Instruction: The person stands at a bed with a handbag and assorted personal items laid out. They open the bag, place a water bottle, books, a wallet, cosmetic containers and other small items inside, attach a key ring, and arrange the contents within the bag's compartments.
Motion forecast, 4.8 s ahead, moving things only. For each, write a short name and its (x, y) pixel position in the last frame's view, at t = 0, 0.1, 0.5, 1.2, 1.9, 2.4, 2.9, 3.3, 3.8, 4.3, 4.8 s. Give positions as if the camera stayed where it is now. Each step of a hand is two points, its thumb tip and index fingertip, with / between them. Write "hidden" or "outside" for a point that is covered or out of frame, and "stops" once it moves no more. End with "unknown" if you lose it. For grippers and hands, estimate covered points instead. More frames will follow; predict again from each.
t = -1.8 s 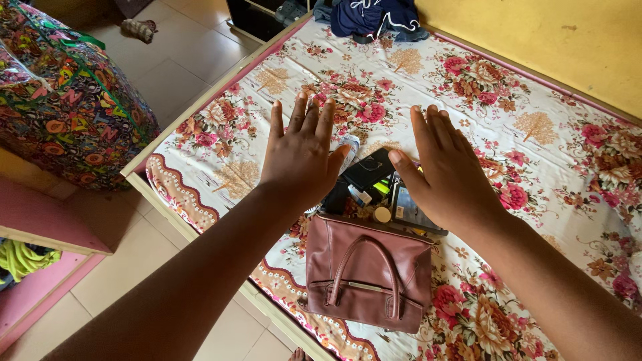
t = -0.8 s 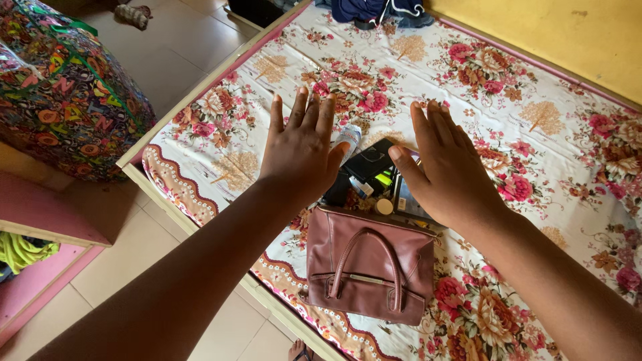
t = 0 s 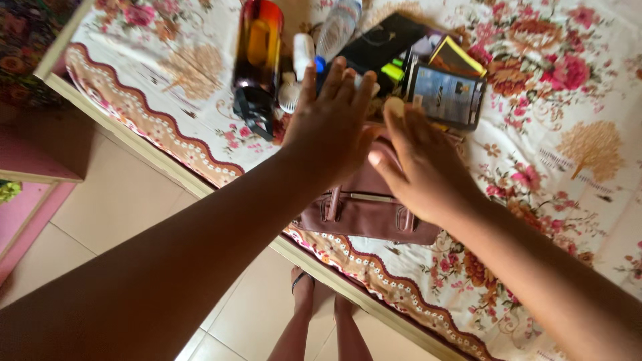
mauve leather handbag: (369, 191) (369, 191) (380, 171) (399, 115) (403, 92) (412, 93) (409, 106) (411, 107) (392, 98) (382, 94) (367, 101)
left hand: (379, 129)/(368, 68) (383, 133)/(378, 80) (388, 140)/(383, 91) (371, 133)/(349, 43) (340, 98)/(346, 45) (351, 73)/(344, 35) (386, 101)/(392, 92) (380, 103)/(389, 92) (433, 81)/(421, 66) (447, 87)/(442, 74) (429, 95)/(425, 86)
right hand: (371, 154)/(388, 104) (374, 187)/(373, 143) (352, 174)/(333, 151) (383, 36)/(373, 20) (410, 13)/outside (473, 106)/(475, 101) (481, 124)/(491, 120) (471, 125)/(486, 121) (451, 109)/(454, 85) (452, 101)/(449, 77) (435, 112)/(432, 108)

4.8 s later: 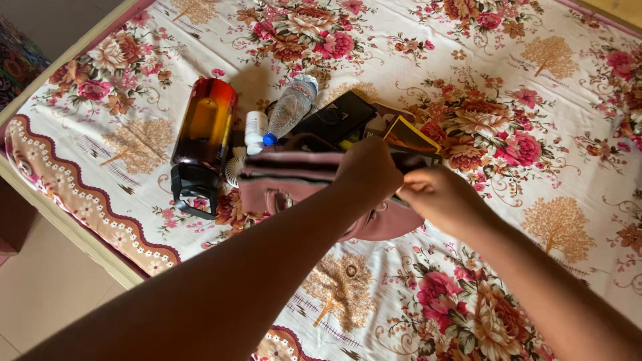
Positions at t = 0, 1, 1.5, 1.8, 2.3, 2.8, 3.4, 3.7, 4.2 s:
mauve leather handbag: (326, 186) (344, 175) (332, 168) (334, 176) (350, 166) (345, 197) (370, 158) (363, 145) (390, 219)
left hand: (395, 177)/(390, 168) (327, 95)/(349, 80) (302, 90)/(320, 74) (304, 97)/(319, 82) (313, 137)/(321, 103) (295, 220)/(319, 202) (278, 185)/(303, 163) (292, 166)/(309, 146) (324, 227)/(333, 219)
right hand: (402, 194)/(399, 189) (357, 141)/(367, 141) (349, 144)/(354, 136) (350, 133)/(353, 126) (368, 148)/(376, 138) (353, 178)/(349, 172) (431, 62)/(436, 45) (439, 60)/(447, 53) (484, 182)/(489, 159)

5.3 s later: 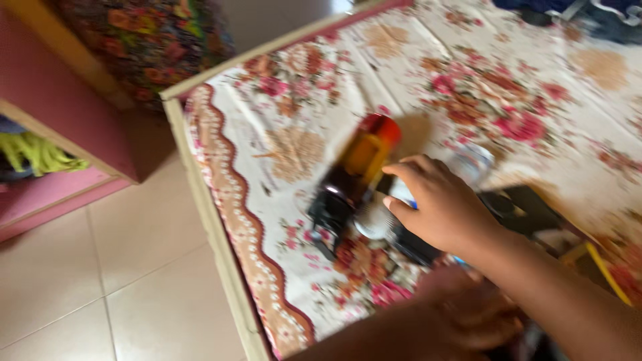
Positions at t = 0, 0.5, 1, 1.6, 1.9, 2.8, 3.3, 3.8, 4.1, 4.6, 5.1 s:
mauve leather handbag: hidden hidden (448, 300) outside outside outside outside outside outside outside (377, 319)
large red-yellow bottle with black lid: (354, 178) (361, 182) (389, 165) hidden outside outside outside outside outside outside (313, 290)
right hand: (393, 204)/(392, 168) (373, 206)/(327, 180) (399, 211)/(412, 123) outside outside outside outside outside outside outside/(521, 290) (324, 356)/(331, 214)

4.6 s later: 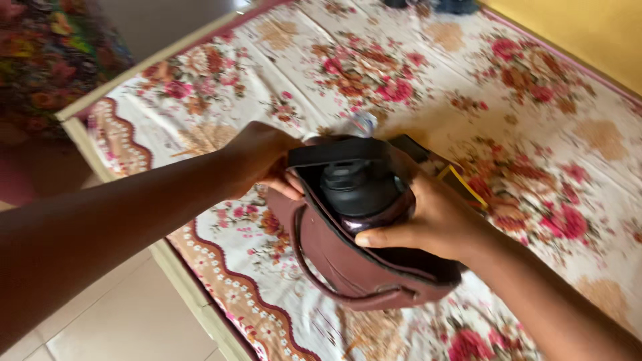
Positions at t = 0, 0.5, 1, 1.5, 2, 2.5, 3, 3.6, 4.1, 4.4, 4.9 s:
mauve leather handbag: (361, 241) (327, 237) (326, 224) (329, 226) (334, 207) (338, 206) (311, 202) (303, 194) (299, 214) (280, 216) (279, 205)
large red-yellow bottle with black lid: (366, 201) (233, 204) (250, 179) (255, 190) (272, 190) (284, 191) hidden hidden hidden (244, 197) (236, 200)
left hand: (302, 149)/(305, 167) (203, 198)/(204, 208) (209, 162)/(211, 173) (212, 174)/(208, 172) (224, 168)/(217, 153) (244, 157)/(242, 148) (171, 155)/(174, 140) (263, 247)/(256, 245) (177, 234)/(178, 235) (115, 182)/(117, 189) (158, 208)/(134, 212)
right hand: (363, 244)/(359, 164) (247, 245)/(236, 152) (266, 212)/(247, 135) (275, 220)/(257, 149) (307, 190)/(272, 151) (298, 201)/(271, 172) (309, 201)/(308, 196) (273, 205)/(273, 194) (266, 216)/(270, 201) (268, 212)/(271, 198) (257, 205)/(254, 199)

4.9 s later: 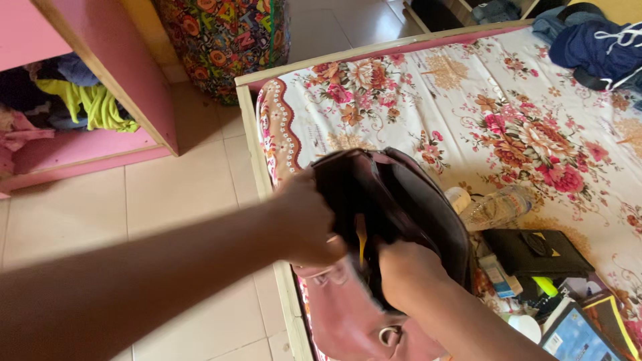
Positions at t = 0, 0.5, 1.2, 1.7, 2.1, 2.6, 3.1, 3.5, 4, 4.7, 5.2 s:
mauve leather handbag: (376, 256) (394, 262) (375, 259) (370, 263) (346, 266) (312, 214) stops
large red-yellow bottle with black lid: (373, 256) (380, 265) (361, 274) (354, 269) stops
clear plastic water bottle with blue cap: (495, 209) (495, 209) (495, 209) (495, 209) (495, 209) (495, 209) (524, 218) (499, 227) (530, 211) (504, 193) (397, 221)
left hand: (328, 250)/(300, 240) (348, 275)/(341, 253) (333, 275)/(335, 241) (399, 227)/(363, 214) (321, 234)/(319, 222) (442, 226)/(457, 205) (509, 229)/(516, 213) (483, 247)/(488, 224) (520, 203)/(526, 187) (511, 33)/(462, 69) (372, 59)/(347, 107)
right hand: (396, 273)/(389, 262) (414, 272)/(399, 231) (350, 269)/(343, 239) (383, 275)/(382, 269) (391, 262)/(412, 242) (524, 242)/(501, 234) (536, 220)/(530, 214) (497, 232)/(494, 198) (529, 238)/(548, 205) (538, 186)/(488, 178) (456, 170)/(367, 184)

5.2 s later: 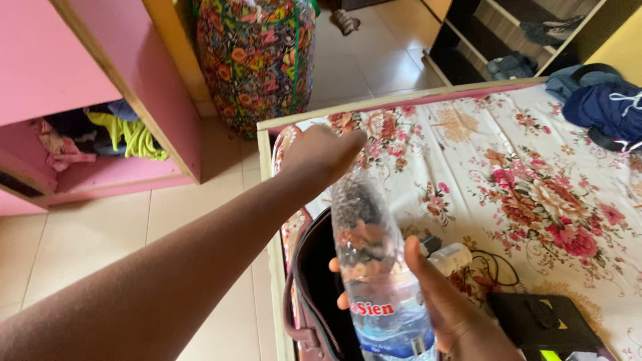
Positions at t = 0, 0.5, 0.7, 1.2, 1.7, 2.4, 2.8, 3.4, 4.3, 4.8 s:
mauve leather handbag: (336, 296) (351, 289) (378, 281) (374, 288) (374, 290) (352, 291) (359, 284) (336, 272) (357, 266) (371, 253)
clear plastic water bottle with blue cap: (379, 276) (374, 278) (362, 265) (357, 285) (344, 323) (311, 279) hidden hidden hidden hidden
left hand: (361, 131)/(342, 166) (329, 181)/(343, 204) (330, 195)/(351, 213) (331, 207)/(353, 224) (348, 244)/(344, 225) (279, 260)/(263, 256) (304, 254)/(294, 254) (283, 253)/(278, 259) (307, 231)/(277, 250) (314, 261)/(308, 268)
right hand: (422, 241)/(353, 240) (416, 250)/(361, 261) (412, 240)/(362, 243) (350, 278)/(353, 278) (342, 281)/(358, 282) (360, 272)/(374, 268) (347, 248)/(359, 254) (327, 267)/(333, 253) (352, 237)/(360, 225) (387, 223)/(391, 200)

